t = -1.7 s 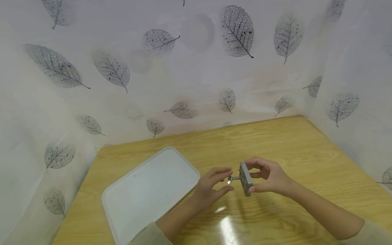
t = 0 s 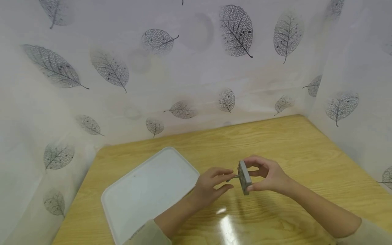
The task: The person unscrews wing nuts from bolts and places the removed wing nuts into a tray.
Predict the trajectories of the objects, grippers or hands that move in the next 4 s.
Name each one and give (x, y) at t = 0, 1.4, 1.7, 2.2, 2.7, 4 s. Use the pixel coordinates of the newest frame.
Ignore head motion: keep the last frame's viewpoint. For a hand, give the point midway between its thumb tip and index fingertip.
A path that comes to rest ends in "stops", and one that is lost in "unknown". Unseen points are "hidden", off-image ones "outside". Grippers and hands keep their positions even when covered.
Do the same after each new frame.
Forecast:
left hand: (233, 181) (229, 179) (232, 179) (232, 175) (226, 171) (234, 179)

